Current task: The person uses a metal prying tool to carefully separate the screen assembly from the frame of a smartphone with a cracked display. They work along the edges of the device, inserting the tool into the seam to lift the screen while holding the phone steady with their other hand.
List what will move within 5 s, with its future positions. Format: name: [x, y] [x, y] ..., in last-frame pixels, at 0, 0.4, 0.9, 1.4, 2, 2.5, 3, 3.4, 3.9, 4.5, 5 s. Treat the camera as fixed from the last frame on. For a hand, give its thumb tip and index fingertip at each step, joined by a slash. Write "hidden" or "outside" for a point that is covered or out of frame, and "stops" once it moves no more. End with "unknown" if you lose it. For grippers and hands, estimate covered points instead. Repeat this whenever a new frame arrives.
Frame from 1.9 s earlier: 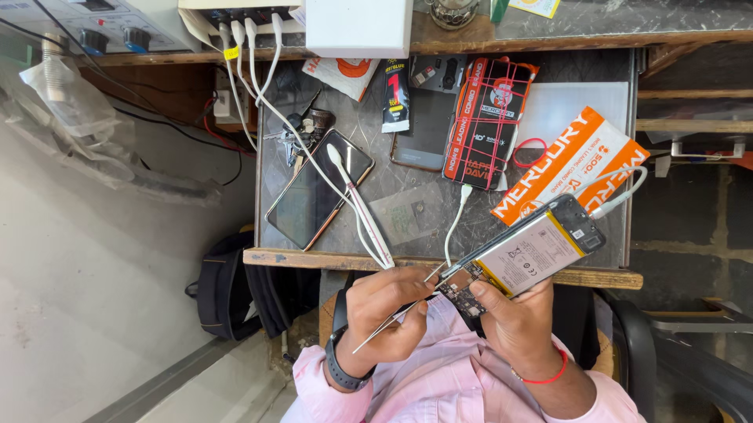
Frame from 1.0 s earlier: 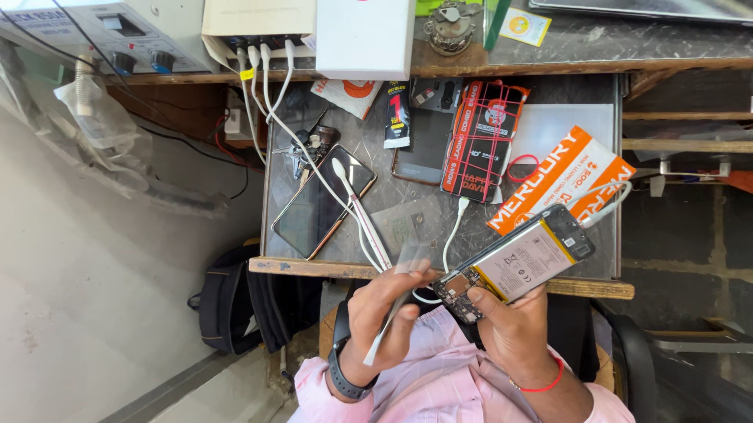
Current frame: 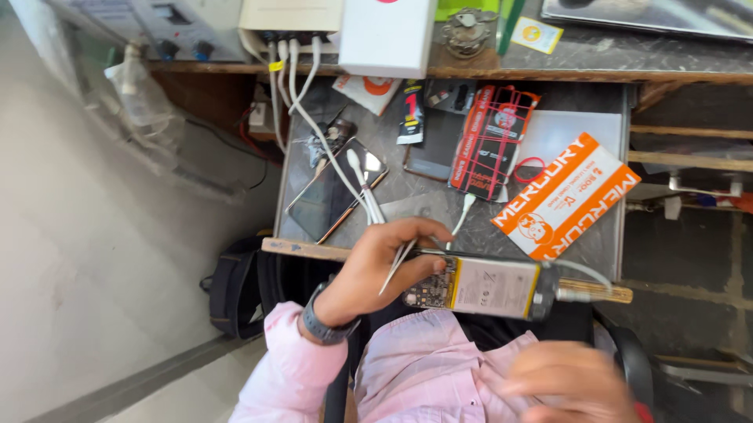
cracked smartphone with open back: [476, 286] [470, 335] [485, 279] [509, 290] [513, 289] [504, 280] [525, 263] [528, 263] [530, 262] [560, 250] [542, 258]
metal tweezers: [398, 266] [424, 276] [378, 238] [435, 243] [434, 240] [426, 233] [421, 200] [473, 316] [482, 314] [489, 325] [484, 313]
white phone charging cable: [594, 276] [555, 323] [517, 369] [507, 358] [541, 366] [534, 353] [524, 359] [514, 325] [515, 324] [566, 364] [567, 358]
left hand: [439, 267]/[444, 244] [457, 308]/[474, 284] [418, 219]/[418, 211] [482, 263]/[490, 210] [483, 261]/[483, 248] [476, 252]/[474, 240] [412, 206]/[440, 171] [503, 312]/[494, 280] [512, 303]/[515, 281] [532, 334]/[520, 299] [524, 315]/[514, 287]
right hand: [518, 410]/[507, 373] [479, 327]/[463, 286] [497, 273]/[498, 223] [516, 272]/[484, 236] [522, 270]/[474, 266] [509, 264]/[479, 256] [537, 243]/[480, 255] [547, 257]/[512, 201] [555, 269]/[518, 204] [600, 235]/[520, 221] [573, 244]/[502, 227]

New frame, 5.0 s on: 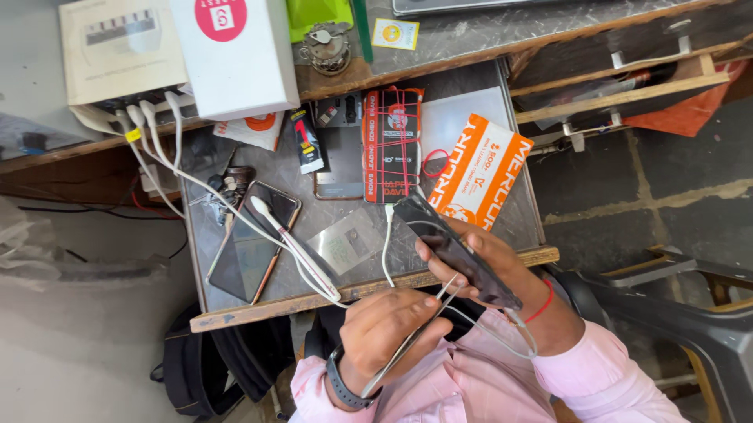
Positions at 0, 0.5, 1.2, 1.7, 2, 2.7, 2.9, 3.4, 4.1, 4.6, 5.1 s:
cracked smartphone with open back: [456, 253] [456, 269] [446, 269] [448, 271] [450, 277] [445, 272] [444, 275] [446, 267] stops
metal tweezers: [412, 337] [412, 330] [405, 342] [406, 343] [405, 350] [396, 356] [397, 356] [404, 349] [415, 342] [413, 342] [409, 345]
white phone charging cable: [506, 344] [493, 336] [478, 325] [474, 323] [469, 324] [462, 344] [466, 350] [481, 358] [483, 356] stops
left hand: [451, 322]/[430, 302] [444, 304]/[432, 292] [438, 312]/[428, 302] [436, 314]/[428, 301] [437, 317]/[429, 307] [422, 328]/[411, 317] [422, 327]/[411, 315] [424, 326]/[419, 311] [430, 320]/[430, 305] [437, 319]/[431, 295] [431, 319]/[428, 302]
right hand: [475, 234]/[416, 231] [467, 255]/[408, 221] [455, 264]/[409, 223] [458, 268]/[409, 222] [452, 269]/[407, 221] [451, 268]/[413, 218] [453, 268]/[410, 218] [458, 261]/[414, 218] [460, 260]/[412, 230] [460, 259]/[408, 218] [458, 260]/[408, 220]

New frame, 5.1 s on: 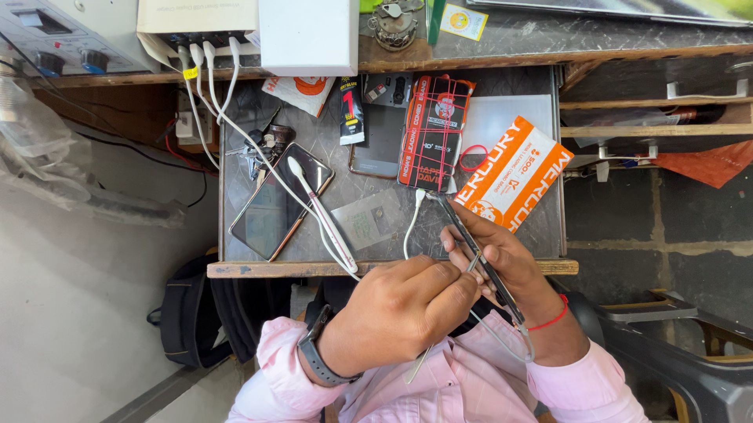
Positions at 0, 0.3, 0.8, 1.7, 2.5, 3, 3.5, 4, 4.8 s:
cracked smartphone with open back: [480, 258] [482, 265] [480, 266] [479, 271] [482, 252] [501, 235] [528, 219] [540, 225] [539, 234]
metal tweezers: [445, 317] [439, 320] [437, 320] [433, 322] [449, 298] [440, 304] [389, 270] [397, 266] [401, 268]
white phone charging cable: [504, 345] [504, 342] [506, 339] [504, 336] [514, 345] [518, 347] [508, 328] [514, 310] [513, 319]
left hand: [469, 298]/[472, 280] [464, 302]/[464, 287] [456, 309]/[467, 288] [449, 315]/[463, 291] [474, 290]/[460, 277] [484, 289]/[477, 263] [417, 250]/[404, 238] [423, 246]/[411, 232] [430, 251]/[417, 234]
right hand: [496, 250]/[444, 205] [493, 255]/[443, 209] [494, 258]/[440, 213] [494, 262]/[439, 217] [504, 237]/[449, 231] [527, 220]/[462, 212] [585, 209]/[493, 192] [603, 223]/[498, 196] [602, 232]/[499, 203]

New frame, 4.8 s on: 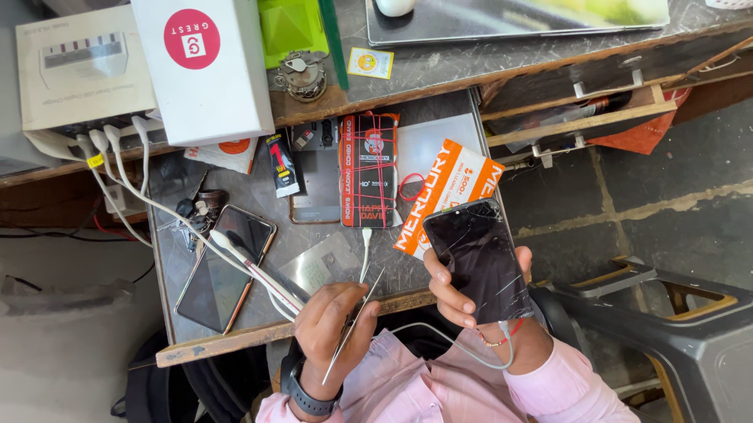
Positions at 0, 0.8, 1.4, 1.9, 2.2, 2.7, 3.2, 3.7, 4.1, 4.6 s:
cracked smartphone with open back: [478, 262] [469, 270] [463, 282] [462, 287] [462, 288] [462, 293] [460, 290] [461, 295] stops
metal tweezers: [352, 327] [343, 331] [347, 284] [349, 274] [350, 281] [344, 265] [343, 264] [340, 250] [340, 248] [346, 250]
white phone charging cable: [471, 354] [458, 360] [454, 364] stops
left hand: [379, 300]/[361, 288] [359, 311]/[353, 296] [371, 278]/[358, 268] [367, 271]/[356, 261] [373, 276]/[360, 268] [364, 271]/[358, 256] [366, 265]/[358, 253] [357, 258]/[357, 246] [352, 253]/[358, 243] [351, 255]/[357, 243]
right hand: [533, 249]/[435, 237] [536, 268]/[426, 241] [523, 280]/[418, 256] [520, 285]/[415, 254] [521, 286]/[418, 255] [518, 290]/[410, 266] [515, 284]/[416, 272] [518, 289]/[418, 278] [514, 292]/[414, 290] [513, 301]/[412, 282]

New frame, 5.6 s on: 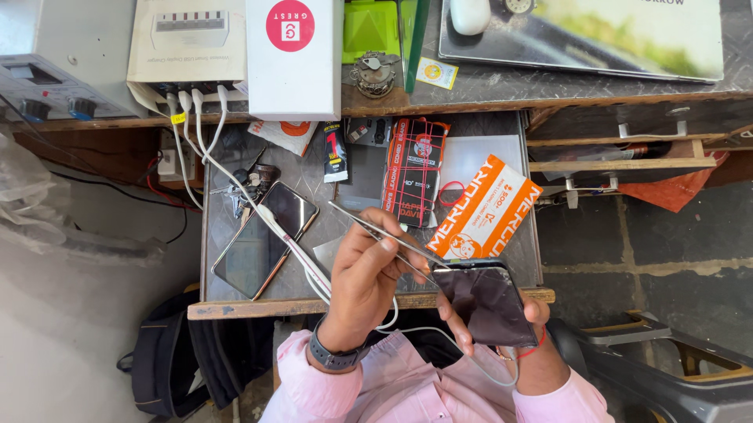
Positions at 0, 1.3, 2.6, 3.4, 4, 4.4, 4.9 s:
cracked smartphone with open back: [485, 303] [451, 310] [460, 312] [503, 270] [500, 254] stops
metal tweezers: [384, 235] [392, 283] [395, 296] [387, 304] [356, 294] [369, 300] [360, 300]
white phone charging cable: [473, 363] [430, 345] hidden [472, 380] [459, 359] stops
left hand: [386, 239]/[394, 230] [438, 326]/[423, 246] [443, 355]/[420, 256] [423, 305]/[429, 284] [350, 293]/[376, 275] [398, 279]/[388, 275] [374, 282]/[380, 275]
right hand: [538, 306]/[444, 284] [457, 349]/[449, 263] [480, 365]/[466, 272] [553, 265]/[479, 240] [548, 253]/[479, 219] stops

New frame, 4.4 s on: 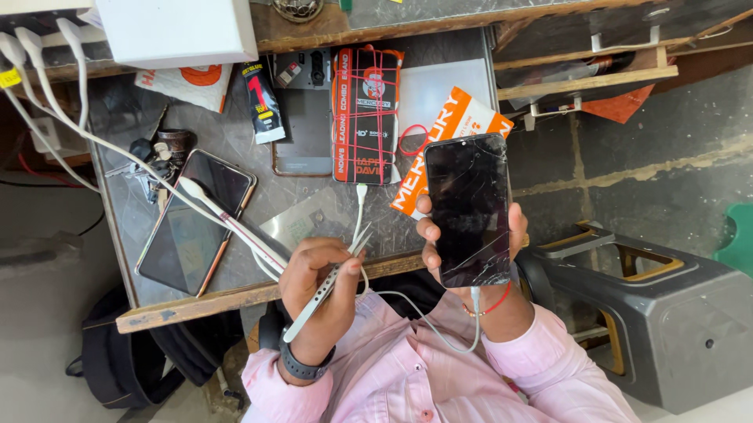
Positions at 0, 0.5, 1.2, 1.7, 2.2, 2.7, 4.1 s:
cracked smartphone with open back: [468, 211] [469, 213] [466, 221] [469, 223] [471, 224] [470, 228] [473, 222]
metal tweezers: [326, 288] [315, 293] [317, 285] [319, 294] [321, 295] [325, 296] [300, 291]
white phone charging cable: [435, 330] [435, 332] [434, 333] [436, 335] [438, 332] [439, 334] [417, 338]
left hand: [357, 258]/[345, 254] [328, 272]/[335, 255] [324, 295]/[338, 247] [330, 295]/[345, 247] [338, 295]/[349, 248] [341, 293]/[348, 247] [343, 277]/[318, 255]
right hand: [524, 205]/[441, 174] [521, 206]/[441, 175] [517, 215]/[437, 184] [522, 214]/[441, 183] [523, 214]/[441, 187] [522, 221]/[435, 191] [525, 214]/[444, 185]

